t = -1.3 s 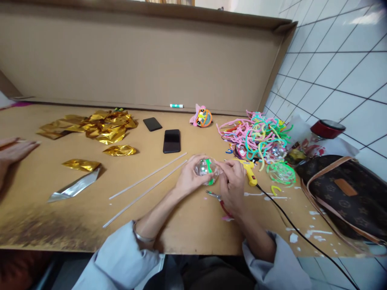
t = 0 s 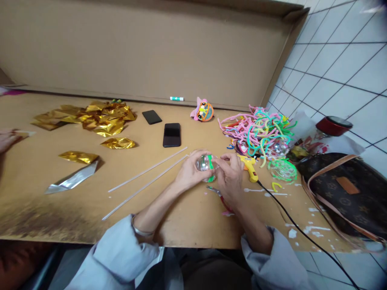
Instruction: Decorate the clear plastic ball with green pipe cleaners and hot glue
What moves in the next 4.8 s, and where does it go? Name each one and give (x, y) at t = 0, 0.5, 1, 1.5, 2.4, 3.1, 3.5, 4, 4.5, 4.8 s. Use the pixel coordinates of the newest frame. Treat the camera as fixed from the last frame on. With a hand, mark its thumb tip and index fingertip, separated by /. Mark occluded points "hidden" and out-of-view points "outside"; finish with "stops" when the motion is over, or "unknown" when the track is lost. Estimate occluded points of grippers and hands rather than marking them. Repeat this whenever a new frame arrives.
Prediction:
right hand: (220, 165)/(211, 162) (219, 166)/(210, 162) (219, 166)/(211, 162) (219, 165)/(211, 162) (220, 166)/(211, 162) (220, 163)/(215, 162) (222, 161)/(225, 169) (220, 173)/(218, 180) (216, 181)/(215, 187) (215, 177)/(213, 181)

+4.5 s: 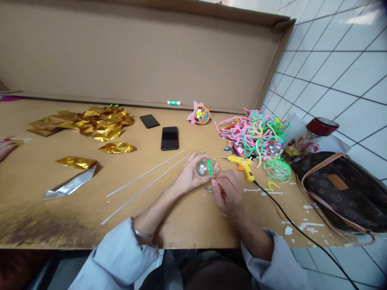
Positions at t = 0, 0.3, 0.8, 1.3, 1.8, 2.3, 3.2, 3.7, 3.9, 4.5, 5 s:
left hand: (213, 177)/(210, 159) (214, 176)/(209, 157) (212, 173)/(206, 156) (212, 173)/(207, 157) (211, 173)/(207, 156) (210, 175)/(207, 156) (213, 180)/(212, 162) (214, 181)/(215, 170) (214, 182)/(217, 172) (218, 186)/(220, 177) (218, 187)/(221, 177)
right hand: (214, 182)/(213, 188) (213, 177)/(211, 181) (237, 161)/(234, 164) (222, 159)/(217, 157) (215, 159)/(207, 158) (214, 159)/(205, 157) (221, 163)/(211, 166) (224, 158)/(219, 155) (221, 158)/(220, 151) (219, 163)/(218, 153) (219, 163)/(217, 153)

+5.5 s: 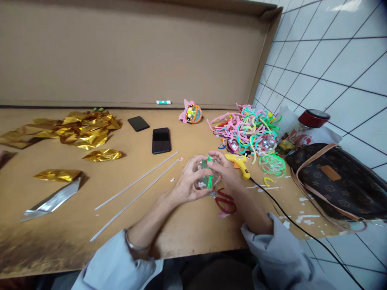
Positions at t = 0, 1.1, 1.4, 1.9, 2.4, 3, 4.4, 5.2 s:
clear plastic ball with green band: (207, 173) (201, 169) (201, 170) (202, 170) (202, 170) (200, 166) (200, 165) (200, 168)
left hand: (213, 189)/(213, 176) (211, 182)/(205, 161) (211, 182)/(205, 162) (210, 182)/(206, 163) (210, 184)/(206, 164) (209, 178)/(199, 157) (209, 177)/(200, 155) (209, 180)/(197, 153)
right hand: (207, 162)/(210, 154) (204, 163)/(209, 155) (204, 165)/(208, 155) (206, 164)/(210, 156) (205, 166)/(210, 155) (207, 161)/(210, 153) (212, 158)/(219, 148) (241, 171)/(244, 164)

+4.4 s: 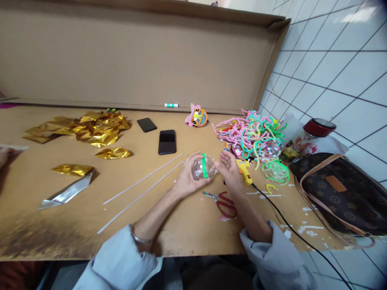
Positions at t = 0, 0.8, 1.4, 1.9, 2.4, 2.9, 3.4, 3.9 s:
yellow hot glue gun: (244, 168) (240, 166) (244, 159) (249, 153) (247, 153) (251, 150) (231, 154) (233, 161)
left hand: (212, 180)/(204, 158) (211, 183)/(201, 156) (205, 174)/(198, 161) (208, 170)/(209, 168) (231, 176)/(230, 168) (218, 166)/(217, 160) (208, 196)/(212, 166) (209, 186)/(205, 162)
right hand: (215, 161)/(223, 152) (243, 176)/(246, 169) (249, 172)/(251, 160) (254, 168)/(255, 160) (254, 169)/(252, 161) (252, 165)/(256, 156) (236, 164)/(236, 158) (239, 170)/(238, 162)

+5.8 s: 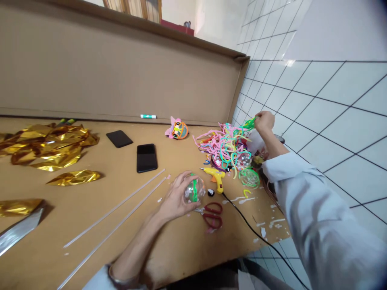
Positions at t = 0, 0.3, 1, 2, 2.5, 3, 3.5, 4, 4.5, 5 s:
clear plastic ball with green band: (195, 190) (192, 190) (186, 188) stops
long green pipe cleaner: hidden hidden (241, 133) (246, 125) (233, 154) (184, 140) (191, 205) outside (204, 281) (203, 230)
tangle of yellow and green pipe cleaners: hidden hidden (256, 124) (259, 144) (253, 158) stops
left hand: (198, 203)/(197, 179) (199, 200)/(197, 178) (237, 145)/(239, 132) (240, 121)/(245, 131) (226, 141)/(228, 154) (185, 139)/(184, 150) (164, 182)/(169, 192) (212, 216)/(209, 224) (215, 209)/(217, 212) (184, 177)/(180, 180)

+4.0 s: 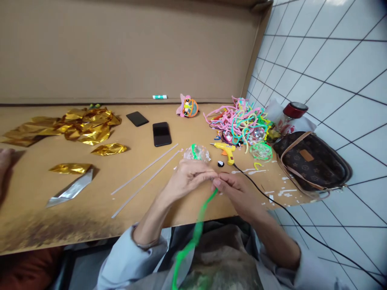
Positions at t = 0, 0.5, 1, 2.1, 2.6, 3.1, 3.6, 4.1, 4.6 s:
long green pipe cleaner: (199, 226) (209, 217) (209, 183) (201, 183) (240, 218) (241, 224) (249, 189) (249, 176) (226, 174)
left hand: (217, 172)/(215, 180) (221, 167)/(223, 171) (191, 138)/(188, 142) (176, 128)/(177, 134) (213, 171)/(214, 175) (211, 170)/(213, 172) (186, 136)/(189, 144) (196, 144)/(201, 145) (191, 144)/(197, 144)
right hand: (216, 177)/(213, 192) (216, 172)/(218, 190) (210, 187)/(204, 200) (221, 226)/(224, 245) (238, 201)/(228, 197) (215, 182)/(208, 179) (217, 161)/(215, 167) (207, 145)/(205, 151) (198, 142)/(196, 147)

